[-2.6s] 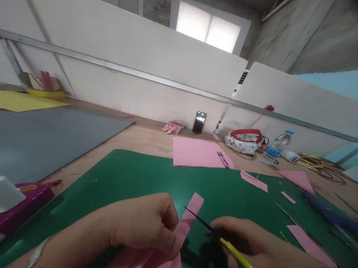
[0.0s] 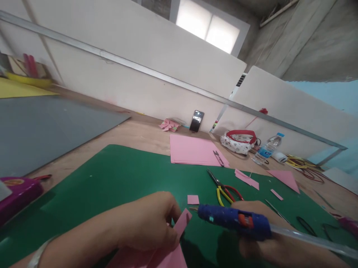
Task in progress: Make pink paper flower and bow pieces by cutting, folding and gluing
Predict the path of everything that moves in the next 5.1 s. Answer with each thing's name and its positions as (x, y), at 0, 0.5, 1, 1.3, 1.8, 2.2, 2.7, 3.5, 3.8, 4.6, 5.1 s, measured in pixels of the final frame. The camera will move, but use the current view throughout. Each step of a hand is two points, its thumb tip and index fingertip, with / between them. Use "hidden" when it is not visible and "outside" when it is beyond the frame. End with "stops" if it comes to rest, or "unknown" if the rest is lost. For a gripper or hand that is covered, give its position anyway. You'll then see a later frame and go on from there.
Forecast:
blue hot glue gun: (238, 221) (235, 227) (246, 237) (236, 232) (236, 238) (242, 241) (278, 223) (316, 204) stops
folded pink paper bag with strip handle: (164, 256) (164, 258) (165, 259) (165, 258) (165, 257) (167, 257) (167, 256) (183, 231) (186, 233) (188, 237) (184, 238)
left hand: (173, 236)/(175, 250) (174, 236)/(177, 251) (172, 240)/(172, 249) (183, 236)/(173, 250) (193, 233)/(173, 246) (192, 229)/(168, 236) (194, 226)/(170, 244) (195, 198)/(191, 212) (191, 201)/(190, 212) (194, 208)/(190, 212) (188, 214)/(189, 206)
right hand: (234, 250)/(243, 242) (230, 253)/(241, 246) (237, 264)/(252, 249) (233, 260)/(247, 247) outside/(249, 250) (243, 256)/(251, 256) unknown

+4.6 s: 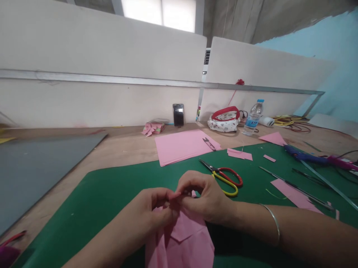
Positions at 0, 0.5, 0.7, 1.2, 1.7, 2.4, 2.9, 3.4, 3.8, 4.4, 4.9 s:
folded pink paper bag with strip handle: (180, 240) (176, 243) (169, 246) (167, 252) (167, 252) (172, 248) (175, 242) (174, 238) (175, 238) (178, 238) (182, 249)
left hand: (182, 208)/(180, 213) (177, 216)/(180, 205) (173, 219)/(180, 199) (168, 235)/(182, 200) (177, 212)/(180, 200) (176, 212)/(175, 196) (172, 213)/(170, 202) (173, 211)/(171, 212) (175, 205)/(172, 209) (171, 206)/(172, 214) (165, 221)/(172, 228)
right hand: (178, 201)/(176, 200) (184, 201)/(176, 211) (182, 206)/(172, 213) (182, 209)/(169, 217) (180, 212)/(168, 221) (176, 216)/(185, 221) (175, 218)/(181, 218) (181, 213)/(182, 216) (180, 209)/(182, 215) (183, 205)/(184, 205) (186, 219)/(191, 229)

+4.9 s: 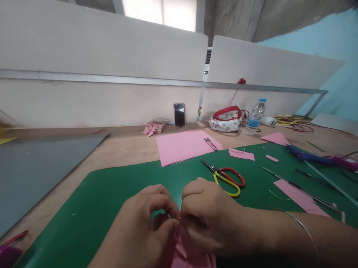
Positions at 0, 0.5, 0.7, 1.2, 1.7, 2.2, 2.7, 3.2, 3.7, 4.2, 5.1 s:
folded pink paper bag with strip handle: (185, 252) (188, 233) (192, 229) (189, 208) (177, 185) (175, 188) (177, 187) (177, 185) (174, 186) (179, 195) (182, 184)
left hand: (167, 222)/(174, 230) (178, 200)/(180, 187) (178, 225)/(188, 192) (185, 202)/(187, 183) (167, 173)/(161, 162) (166, 172)/(170, 169) (171, 179)/(173, 174) (172, 178)/(171, 170) (170, 173)/(166, 166) (179, 180)/(167, 161) (179, 183)/(171, 176)
right hand: (188, 221)/(193, 231) (185, 196)/(186, 200) (189, 193)/(188, 196) (188, 171)/(187, 163) (189, 178)/(178, 170) (195, 178)/(181, 161) (191, 171)/(191, 173) (190, 176)/(189, 169) (190, 173)/(188, 171) (183, 195)/(178, 178) (191, 181)/(180, 164)

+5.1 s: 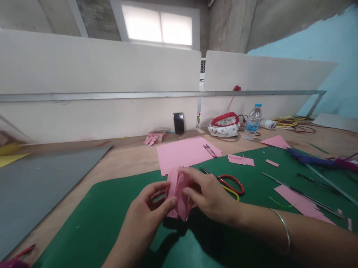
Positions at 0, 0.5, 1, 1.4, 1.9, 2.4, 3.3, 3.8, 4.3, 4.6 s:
left hand: (176, 193)/(169, 185) (180, 204)/(173, 194) (171, 200)/(162, 194) (173, 200)/(167, 200) (178, 201)/(174, 201) (179, 203)/(173, 201) (175, 200)/(174, 190) (176, 195)/(175, 190) (184, 202)/(181, 190) (183, 192)/(176, 181)
right hand: (188, 190)/(177, 174) (189, 181)/(189, 185) (186, 198)/(187, 201) (188, 185)/(192, 191) (190, 183)/(195, 186) (187, 186)/(188, 178) (186, 181)/(185, 175) (188, 180)/(186, 167) (191, 177)/(187, 163) (189, 182)/(186, 166)

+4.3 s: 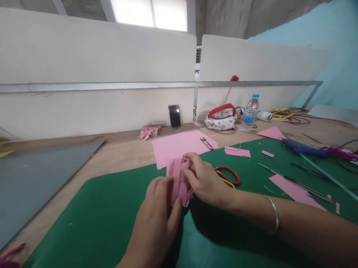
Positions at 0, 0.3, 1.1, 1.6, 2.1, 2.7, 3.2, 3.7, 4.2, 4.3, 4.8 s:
folded pink paper bag with strip handle: (178, 182) (174, 186) (155, 179) (155, 182) (168, 180) (171, 188) (170, 190) (168, 179) (171, 179) (171, 180) (174, 182)
left hand: (179, 195)/(176, 183) (178, 185)/(171, 175) (165, 177)/(162, 167) (163, 183)/(170, 177) (163, 180)/(162, 176) unknown
right hand: (187, 169)/(183, 156) (184, 175)/(181, 159) (186, 176)/(178, 161) (172, 194)/(173, 190) (184, 185)/(180, 179) (179, 189)/(173, 181) (180, 190)/(173, 187) (182, 173)/(178, 171) (183, 178)/(182, 176) (184, 177)/(181, 174) (185, 180)/(184, 181)

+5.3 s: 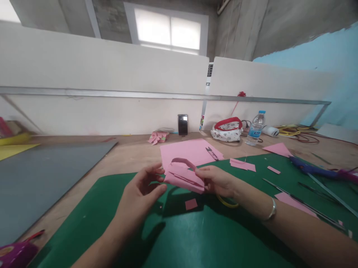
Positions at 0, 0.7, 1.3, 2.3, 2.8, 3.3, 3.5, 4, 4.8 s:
folded pink paper bag with strip handle: (184, 177) (182, 190) (180, 188) (179, 189) (181, 187) (181, 187) (181, 186) (186, 185) (187, 188)
left hand: (167, 182)/(162, 167) (177, 197)/(178, 173) (175, 198)/(180, 174) (178, 198)/(180, 190) (175, 196)/(177, 172) (174, 196)/(178, 178) (174, 195)/(178, 180) (167, 193)/(178, 184) (143, 190)/(156, 170)
right hand: (192, 172)/(195, 180) (187, 182)/(185, 191) (185, 196)/(180, 179) (186, 200)/(177, 194) (183, 198)/(182, 181) (188, 195)/(185, 183) (187, 191)/(185, 183) (194, 175)/(192, 162) (196, 180)/(198, 182)

